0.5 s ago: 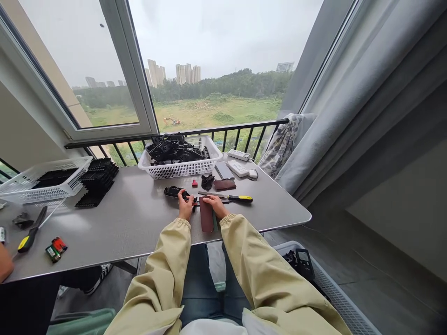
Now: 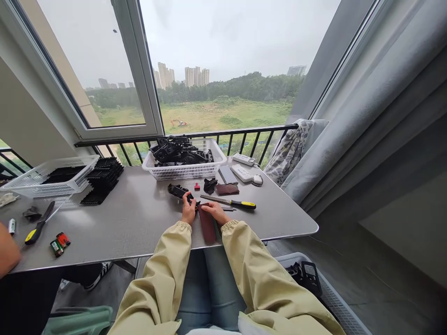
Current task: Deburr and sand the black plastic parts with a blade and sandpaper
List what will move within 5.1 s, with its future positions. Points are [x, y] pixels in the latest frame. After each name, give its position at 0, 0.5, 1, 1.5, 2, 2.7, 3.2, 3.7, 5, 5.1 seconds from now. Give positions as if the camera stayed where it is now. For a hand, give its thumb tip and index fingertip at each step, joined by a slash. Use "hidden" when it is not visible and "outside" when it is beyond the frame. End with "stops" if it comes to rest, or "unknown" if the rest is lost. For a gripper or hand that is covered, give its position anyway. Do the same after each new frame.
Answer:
black plastic frame part: [182, 195] [182, 195] [181, 196] [185, 197] [187, 194] [191, 188] [194, 176] [192, 170] [198, 168] [197, 168]
folded reddish-brown sandpaper sheet: [207, 224] [207, 223] [206, 221] [206, 220] [207, 222] [220, 204] [212, 179] [205, 169] [212, 166] [212, 167]
left hand: [196, 198]/[190, 193] [196, 196]/[189, 193] [197, 199]/[185, 192] [195, 200]/[186, 191] [196, 200]/[189, 192] [194, 197]/[189, 186] [187, 163]/[179, 159] [184, 153]/[181, 158] [197, 158]/[190, 160] [195, 157]/[188, 160]

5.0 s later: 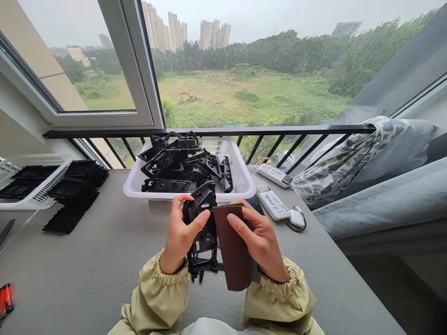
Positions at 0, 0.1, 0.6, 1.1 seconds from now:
folded reddish-brown sandpaper sheet: [234, 247] [235, 252] [227, 267] [230, 248]
left hand: [205, 209]/[191, 200] [201, 206]/[189, 200] [197, 203]/[183, 204] [192, 199]/[185, 209]
right hand: [226, 214]/[222, 225] [226, 215]/[223, 228] [212, 233]/[210, 245] [220, 215]/[219, 228]

